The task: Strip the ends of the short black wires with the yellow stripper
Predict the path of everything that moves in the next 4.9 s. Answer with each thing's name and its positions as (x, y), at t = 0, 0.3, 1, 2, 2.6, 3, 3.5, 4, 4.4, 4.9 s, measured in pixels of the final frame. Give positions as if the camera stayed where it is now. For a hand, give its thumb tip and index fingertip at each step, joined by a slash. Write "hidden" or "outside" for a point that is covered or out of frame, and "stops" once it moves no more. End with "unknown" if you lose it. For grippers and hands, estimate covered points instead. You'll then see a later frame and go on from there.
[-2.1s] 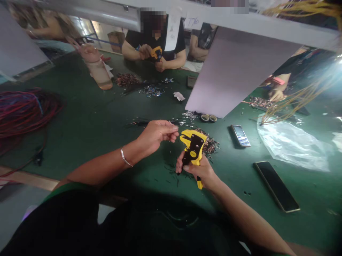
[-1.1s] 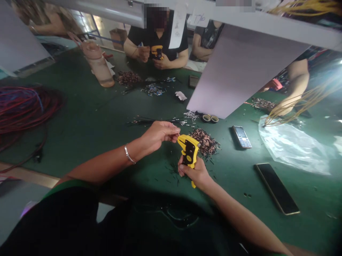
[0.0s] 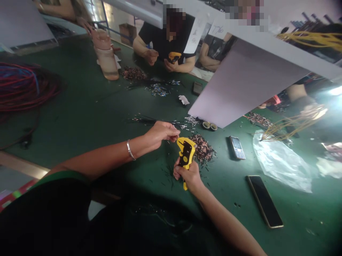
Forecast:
yellow and black wire stripper: (186, 154) (185, 153) (201, 152) (199, 151) (196, 152) (196, 152) (194, 154) stops
short black wires: (178, 136) (178, 135) (179, 129) (180, 128) (180, 129) (182, 132) (183, 137) stops
left hand: (181, 132)/(177, 135) (181, 132)/(176, 134) (181, 129)/(177, 132) (182, 128)/(179, 128) (183, 129)/(180, 129) (183, 131)/(180, 131) (185, 135)/(183, 137) stops
right hand: (175, 167)/(178, 165) (175, 166)/(179, 163) (185, 162)/(187, 158) (185, 167)/(185, 155) (186, 172)/(182, 159) (185, 171)/(181, 159) (182, 174)/(178, 161) (181, 172)/(178, 162) (179, 170)/(179, 164) (180, 169)/(181, 166)

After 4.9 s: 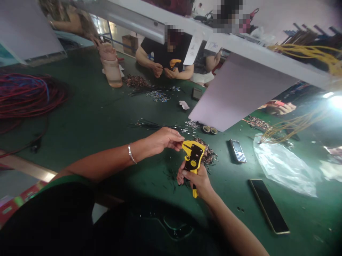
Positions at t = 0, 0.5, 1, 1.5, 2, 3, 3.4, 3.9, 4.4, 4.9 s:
yellow and black wire stripper: (194, 158) (195, 158) (191, 160) (191, 160) (192, 159) (192, 159) (195, 158) (195, 158) (195, 159) (202, 157)
short black wires: (183, 142) (183, 140) (182, 140) (182, 139) (182, 140) (182, 141) (184, 141) (184, 141) (184, 141) (184, 131)
left hand: (188, 139)/(184, 142) (185, 138)/(183, 141) (185, 137)/(182, 141) (185, 137)/(182, 141) (184, 137)/(182, 140) (184, 138)/(182, 141) (185, 138)/(182, 142) (185, 138)/(183, 141) (187, 139)/(184, 142) (184, 130)/(182, 133)
right hand: (182, 172)/(183, 169) (182, 171)/(184, 168) (179, 171)/(182, 169) (179, 171)/(181, 169) (179, 170)/(182, 168) (180, 171)/(182, 168) (182, 171)/(183, 168) (182, 171)/(184, 168) (182, 172)/(183, 169) (186, 169)/(188, 163)

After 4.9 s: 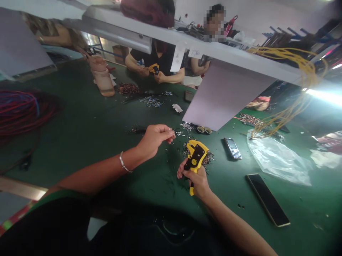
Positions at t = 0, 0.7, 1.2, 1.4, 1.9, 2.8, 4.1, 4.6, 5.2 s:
yellow and black wire stripper: (196, 158) (189, 163) (188, 164) (188, 164) (186, 164) (186, 162) (187, 161) (186, 161) (184, 157)
short black wires: (174, 134) (177, 144) (178, 145) (177, 145) (176, 145) (175, 145) (177, 144) (176, 145) (174, 144)
left hand: (174, 133)/(173, 137) (179, 142)/(177, 145) (179, 143)/(176, 145) (179, 143)/(176, 146) (178, 143)/(176, 146) (178, 143)/(175, 146) stops
right hand: (182, 172)/(183, 166) (177, 181)/(176, 171) (175, 180)/(176, 173) (175, 179)/(176, 175) (174, 177)/(176, 174) (175, 175)/(177, 173) (177, 176)/(178, 173) (178, 174)/(179, 170) (178, 172)/(180, 167)

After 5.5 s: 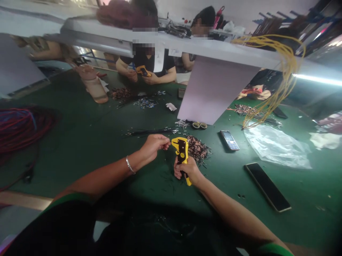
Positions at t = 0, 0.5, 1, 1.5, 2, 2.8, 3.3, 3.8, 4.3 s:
yellow and black wire stripper: (182, 153) (182, 155) (198, 166) (195, 160) (192, 158) (192, 158) (192, 159) (189, 160) (185, 162)
left hand: (170, 140)/(168, 143) (169, 138)/(166, 140) (173, 139)/(171, 142) (172, 137)/(173, 138) (176, 142)/(175, 142) (177, 144)/(176, 144) (178, 144)/(177, 145) (176, 142)/(174, 146) (175, 143)/(173, 145)
right hand: (175, 168)/(176, 163) (177, 171)/(179, 165) (189, 183)/(189, 175) (189, 183)/(185, 173) (184, 181)/(180, 171) (185, 180)/(182, 174) (182, 179)/(183, 175) (180, 178)/(182, 174) (178, 178)/(179, 174)

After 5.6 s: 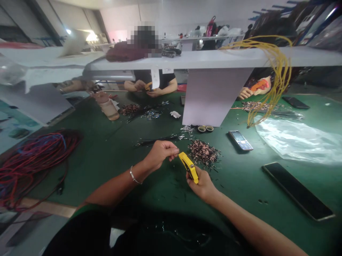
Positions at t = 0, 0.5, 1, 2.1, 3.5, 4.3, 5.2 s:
yellow and black wire stripper: (189, 168) (188, 165) (187, 162) (185, 161) (174, 187) stops
short black wires: (178, 152) (177, 151) (176, 149) (177, 148) (170, 141) (183, 159) (174, 145)
left hand: (179, 151)/(176, 154) (179, 149)/(176, 152) (178, 148)/(175, 151) (180, 147)/(177, 149) (169, 141)/(170, 144) (182, 157)/(182, 161) (173, 145)/(173, 149)
right hand: (188, 181)/(188, 179) (187, 180)/(187, 177) (186, 178)/(186, 173) (188, 176)/(186, 172) (184, 192)/(178, 182) (187, 164)/(185, 168) (188, 178)/(186, 175)

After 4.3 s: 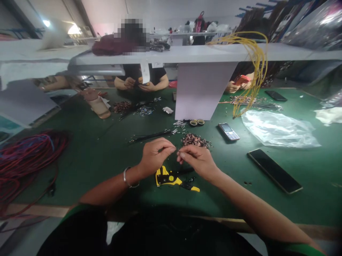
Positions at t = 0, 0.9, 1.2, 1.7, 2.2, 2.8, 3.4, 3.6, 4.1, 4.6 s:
yellow and black wire stripper: (172, 179) (172, 179) (170, 177) (181, 171) (218, 172) (188, 180) (198, 154) (194, 150) stops
short black wires: (176, 149) (167, 138) (159, 133) (161, 136) (169, 140) (168, 138) (169, 132) (169, 130) (173, 135) (175, 137)
left hand: (175, 148)/(175, 152) (167, 138)/(166, 141) (160, 133)/(159, 136) (162, 135)/(160, 136) (170, 139)/(169, 141) (170, 137)/(168, 139) (170, 131)/(168, 135) (171, 128)/(169, 133) (174, 134)/(173, 138) (177, 136)/(174, 141)
right hand: (180, 154)/(178, 158) (181, 168)/(180, 165) (178, 187)/(173, 169) (188, 183)/(183, 168) (209, 185)/(209, 173) (197, 193)/(185, 174) (195, 173)/(187, 161) (191, 169)/(183, 158) (186, 169)/(179, 159) (185, 169)/(180, 160)

